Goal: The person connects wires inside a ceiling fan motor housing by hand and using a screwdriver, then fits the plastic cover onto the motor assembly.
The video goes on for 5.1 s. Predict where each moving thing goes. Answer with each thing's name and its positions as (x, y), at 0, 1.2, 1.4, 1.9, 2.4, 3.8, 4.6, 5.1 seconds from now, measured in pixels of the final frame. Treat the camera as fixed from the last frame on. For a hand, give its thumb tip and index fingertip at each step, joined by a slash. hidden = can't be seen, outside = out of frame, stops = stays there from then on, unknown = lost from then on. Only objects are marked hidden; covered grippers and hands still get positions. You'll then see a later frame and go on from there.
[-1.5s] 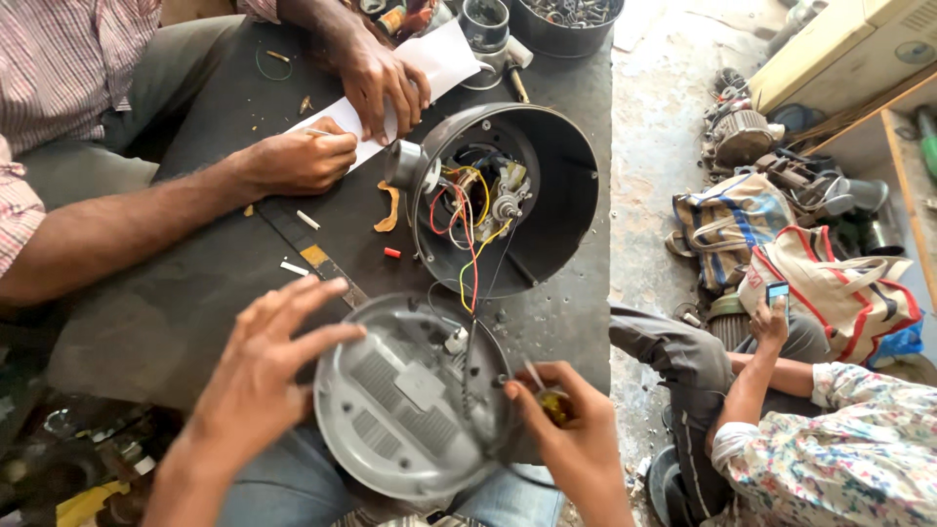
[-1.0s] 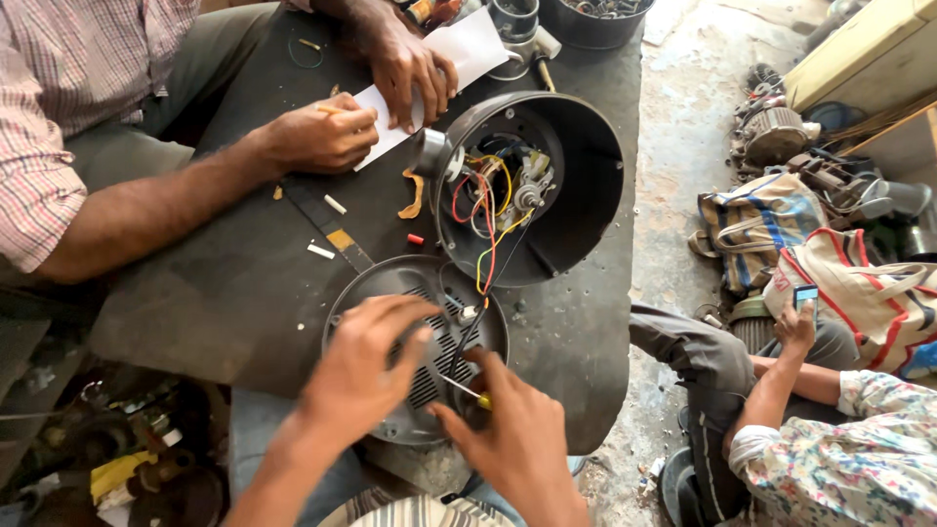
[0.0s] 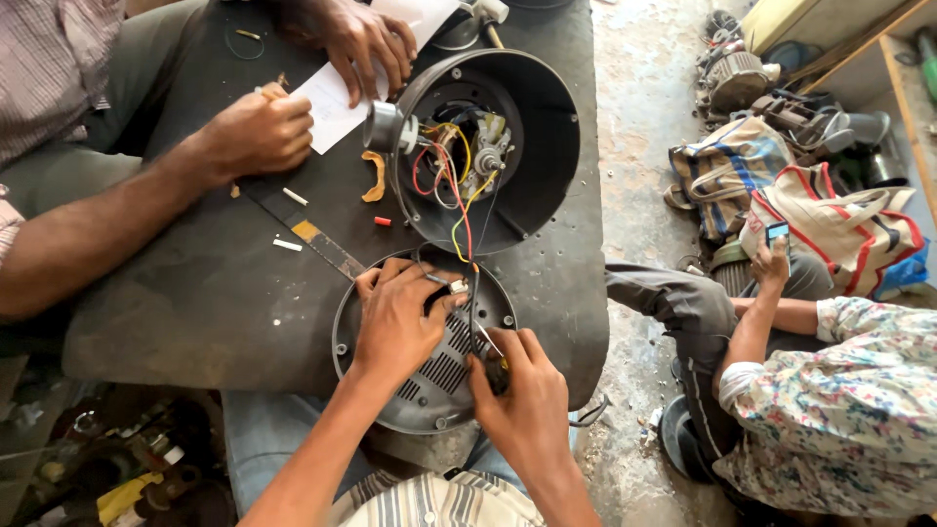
round gray vented plastic cover: (425, 343) (423, 338) (422, 337) (425, 339) (422, 324) (420, 321) stops
yellow-handled screwdriver: (501, 362) (526, 344) (524, 343) (526, 345) (522, 363) (517, 353) (524, 330) (546, 309)
left hand: (461, 297)/(457, 284) (460, 292)/(463, 279) (458, 290)/(465, 279) (467, 293)/(458, 281) (476, 286)/(462, 280) (468, 290)/(471, 263) (463, 286)/(466, 252) (470, 279)/(468, 258)
right hand: (474, 359)/(487, 337) (504, 333)/(516, 307) (503, 334)/(515, 308) (504, 335)/(517, 310) (505, 343)/(514, 336) (504, 342)/(510, 334) (504, 317)/(516, 302) (533, 288)/(540, 288)

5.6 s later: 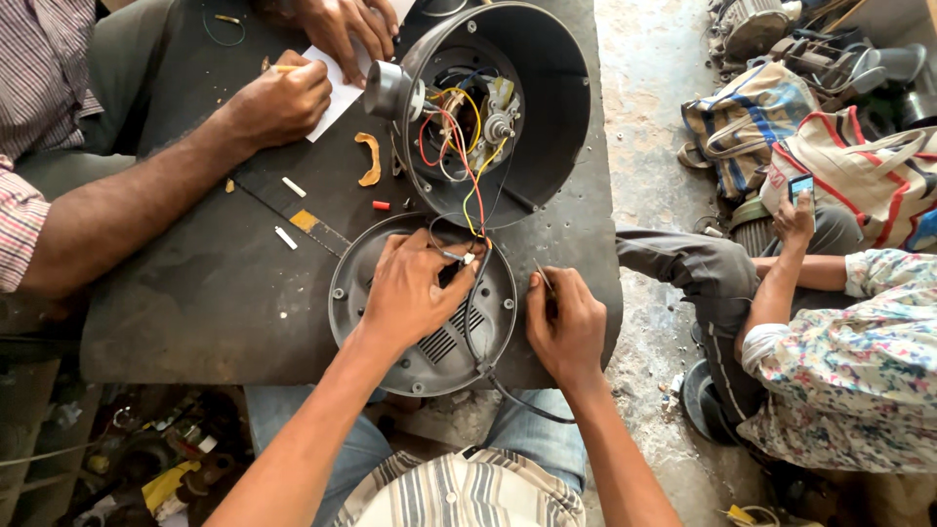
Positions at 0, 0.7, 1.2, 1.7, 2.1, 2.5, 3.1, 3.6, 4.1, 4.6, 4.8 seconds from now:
yellow-handled screwdriver: (550, 297) (550, 297) (527, 292) (531, 277) (524, 280) (516, 281) (505, 284) (517, 287) (515, 289) (511, 296) (504, 284)
right hand: (536, 276)/(542, 277) (533, 274)/(541, 272) (509, 282)/(500, 262) (517, 282)/(498, 264) (501, 276)/(492, 265) (502, 294)/(486, 271) (488, 278)/(478, 272) (489, 278)/(474, 269) (500, 283)/(480, 270) (497, 288)/(482, 271) (492, 284)/(480, 276)

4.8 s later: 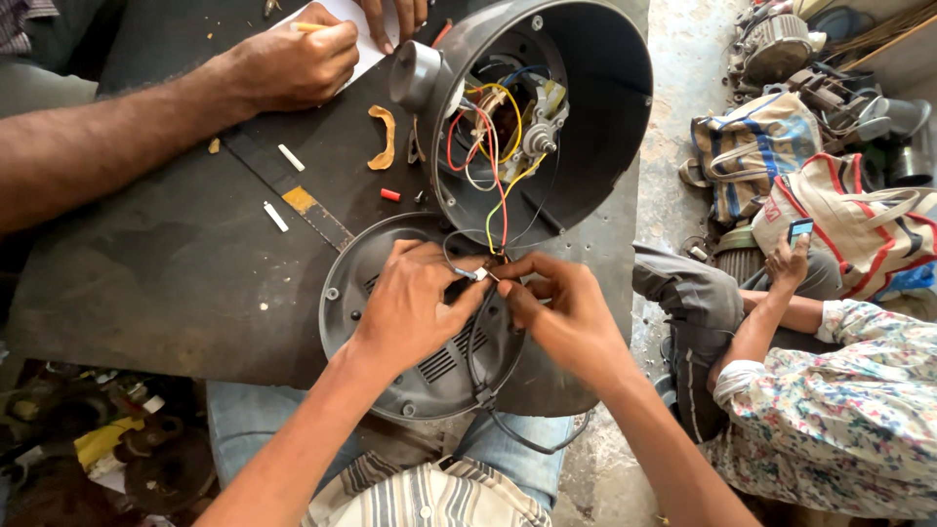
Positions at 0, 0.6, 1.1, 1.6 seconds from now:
yellow-handled screwdriver: (518, 294) (556, 300) (595, 307) (578, 340)
right hand: (506, 293)/(493, 280) (502, 306)/(489, 274) (570, 275)/(571, 249) (555, 319)/(554, 297)

